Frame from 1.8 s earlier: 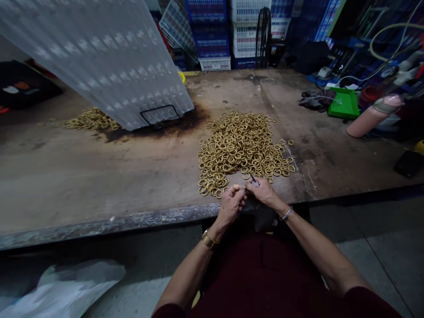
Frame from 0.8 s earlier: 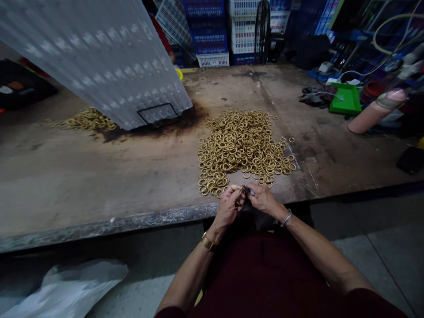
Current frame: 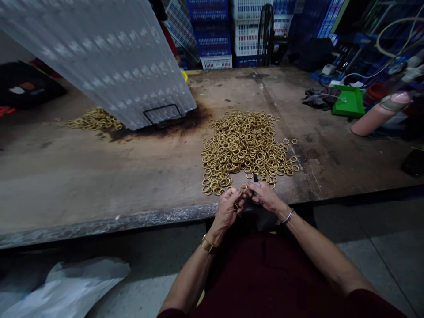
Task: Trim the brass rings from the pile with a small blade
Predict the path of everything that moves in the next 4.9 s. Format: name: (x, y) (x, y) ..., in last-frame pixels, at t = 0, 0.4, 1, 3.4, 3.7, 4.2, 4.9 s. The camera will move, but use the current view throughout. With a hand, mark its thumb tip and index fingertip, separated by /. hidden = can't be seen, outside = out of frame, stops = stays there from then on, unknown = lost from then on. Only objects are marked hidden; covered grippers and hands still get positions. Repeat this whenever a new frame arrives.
small blade: (256, 181) (253, 183) (251, 188) (250, 177) (263, 186) stops
brass ring: (244, 188) (242, 190) (241, 198) hidden hidden hidden hidden
left hand: (242, 190)/(236, 197) (242, 191)/(237, 198) (244, 195)/(240, 198) (258, 216)/(258, 216) (255, 211)/(254, 203) (255, 194)/(253, 195) (252, 193)/(253, 198)
right hand: (246, 184)/(247, 191) (244, 188)/(247, 191) (244, 192)/(249, 197) (254, 180)/(251, 177) (255, 188)/(258, 192) (255, 189)/(258, 191) (252, 190)/(254, 192)

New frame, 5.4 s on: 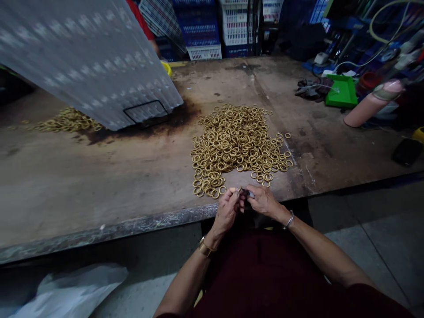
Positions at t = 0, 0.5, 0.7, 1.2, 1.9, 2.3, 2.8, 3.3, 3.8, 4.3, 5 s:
small blade: (248, 193) (246, 193) (239, 186) (224, 187) (244, 184) (244, 184) (242, 194) (239, 185) (216, 180) (219, 181) (241, 182)
brass ring: (241, 192) (239, 193) (232, 196) hidden hidden hidden hidden hidden hidden hidden hidden
left hand: (240, 191)/(240, 194) (239, 193)/(239, 198) (231, 198)/(232, 203) (205, 202)/(208, 204) (232, 193)/(233, 197) (236, 194)/(236, 202) (234, 193)/(234, 198) (235, 199)/(236, 205) (217, 200)/(220, 201) (217, 196)/(218, 201) (230, 182)/(231, 185)
right hand: (249, 196)/(245, 197) (249, 195)/(245, 195) (243, 191)/(241, 189) (223, 190)/(224, 183) (236, 190)/(239, 191) (236, 190)/(240, 191) (243, 197)/(240, 198) (243, 191)/(241, 188) (219, 183)/(214, 178) (221, 184)/(217, 180) (236, 183)/(235, 186)

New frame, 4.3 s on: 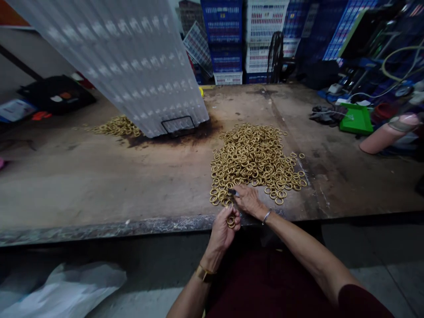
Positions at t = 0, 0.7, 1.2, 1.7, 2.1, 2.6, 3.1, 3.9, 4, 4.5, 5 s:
small blade: (234, 193) (256, 195) (264, 192) (258, 204) (255, 204) (246, 186) (255, 189) (262, 195) (265, 195) (257, 207) (246, 189)
bunch of brass rings: (231, 222) hidden hidden hidden hidden (236, 218) (238, 216) (248, 221) (248, 221) (244, 222) (240, 223)
brass ring: hidden (248, 196) (255, 200) (254, 201) (252, 204) hidden hidden hidden hidden hidden hidden
brass ring: hidden hidden hidden hidden hidden hidden (250, 194) (253, 204) (254, 204) (252, 206) hidden
left hand: (234, 206)/(233, 212) (247, 194)/(246, 198) (255, 199)/(253, 204) (254, 199)/(252, 203) (252, 203)/(250, 209) (241, 206)/(240, 207) (243, 200)/(241, 202) (253, 204)/(253, 209) (253, 204)/(253, 208) (251, 205)/(251, 211) (244, 207)/(243, 213)
right hand: (235, 195)/(232, 192) (251, 196)/(249, 199) (254, 195)/(254, 199) (260, 206)/(256, 208) (260, 205)/(256, 204) (246, 188)/(249, 185) (254, 192)/(253, 190) (255, 199)/(255, 202) (257, 199)/(257, 203) (256, 210)/(252, 212) (245, 191)/(242, 185)

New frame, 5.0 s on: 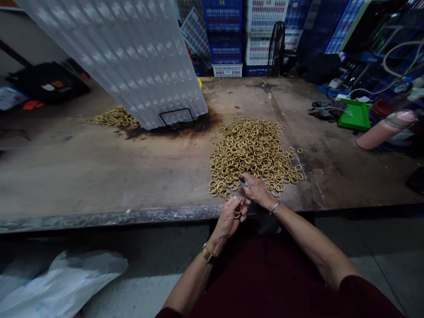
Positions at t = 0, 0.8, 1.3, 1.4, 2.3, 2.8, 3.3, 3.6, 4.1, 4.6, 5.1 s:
small blade: (244, 181) (257, 179) (255, 190) (257, 189) (259, 187) (254, 198) (247, 191) (235, 185) (252, 183) (264, 185) (259, 188)
brass ring: hidden (246, 183) (247, 192) (247, 192) (251, 196) (250, 196) (248, 203) hidden hidden hidden hidden
brass ring: hidden hidden hidden hidden hidden hidden hidden hidden (245, 186) (253, 197) (251, 197)
left hand: (242, 197)/(241, 203) (237, 190)/(237, 192) (247, 192)/(245, 193) (247, 193)/(245, 194) (250, 196)/(248, 201) (249, 195)/(248, 200) (247, 203)/(244, 209) (235, 204)/(235, 204) (238, 198)/(234, 200) (254, 197)/(253, 195) (252, 198)/(250, 202)
right hand: (243, 184)/(240, 178) (247, 181)/(246, 183) (246, 192)/(247, 195) (248, 192)/(247, 191) (250, 191)/(251, 195) (253, 200)/(251, 204) (248, 193)/(246, 192) (236, 187)/(235, 184) (249, 185)/(247, 185) (255, 194)/(254, 192) (250, 192)/(251, 195)

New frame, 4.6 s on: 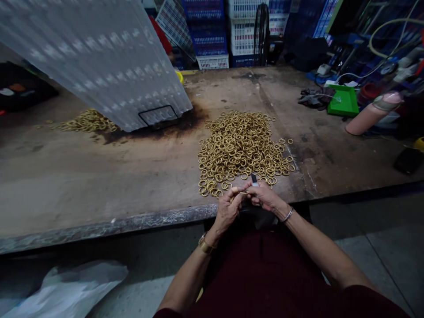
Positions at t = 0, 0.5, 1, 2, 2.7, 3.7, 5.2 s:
small blade: (254, 180) (250, 184) (245, 196) (228, 185) (248, 186) (249, 194) (225, 186)
left hand: (244, 194)/(244, 192) (242, 195)/(241, 199) (239, 193)/(238, 198) (231, 202)/(232, 206) (235, 191)/(236, 191) (237, 194)/(236, 199) (222, 203)/(223, 206)
right hand: (246, 191)/(245, 188) (241, 189)/(243, 192) (245, 199)/(243, 201) (229, 189)/(228, 184) (242, 188)/(243, 188) (245, 195)/(243, 197) (224, 190)/(225, 185)

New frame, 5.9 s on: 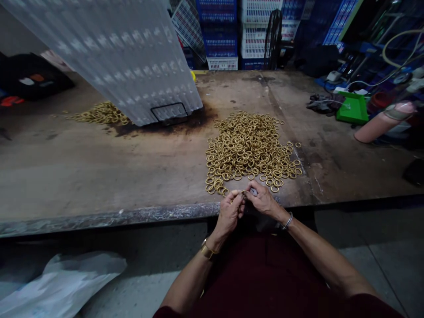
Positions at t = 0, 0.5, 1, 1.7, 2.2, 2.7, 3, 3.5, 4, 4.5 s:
small blade: (253, 191) (255, 187) (251, 196) (242, 178) (240, 177) (260, 182) (258, 185) (260, 184) (252, 195) (252, 189)
bunch of brass rings: hidden hidden hidden (231, 209) (229, 207) (239, 201) (240, 204) (241, 209) (241, 208) (238, 216)
brass ring: hidden hidden hidden hidden (240, 183) (250, 193) (248, 193) (248, 193) (246, 193) (244, 198)
left hand: (242, 193)/(241, 194) (246, 194)/(245, 198) (244, 193)/(241, 199) (234, 193)/(234, 200) (232, 192)/(231, 197) (251, 196)/(251, 194) (249, 193)/(248, 197) (247, 193)/(244, 197) (246, 192)/(242, 197) (243, 197)/(240, 202)
right hand: (246, 192)/(248, 193) (247, 189)/(250, 192) (249, 199)/(248, 202) (241, 181)/(242, 177) (245, 180)/(243, 178) (251, 188)/(251, 188) (249, 189)/(251, 193) (250, 188)/(251, 193) (252, 198)/(248, 200) (257, 194)/(253, 193)

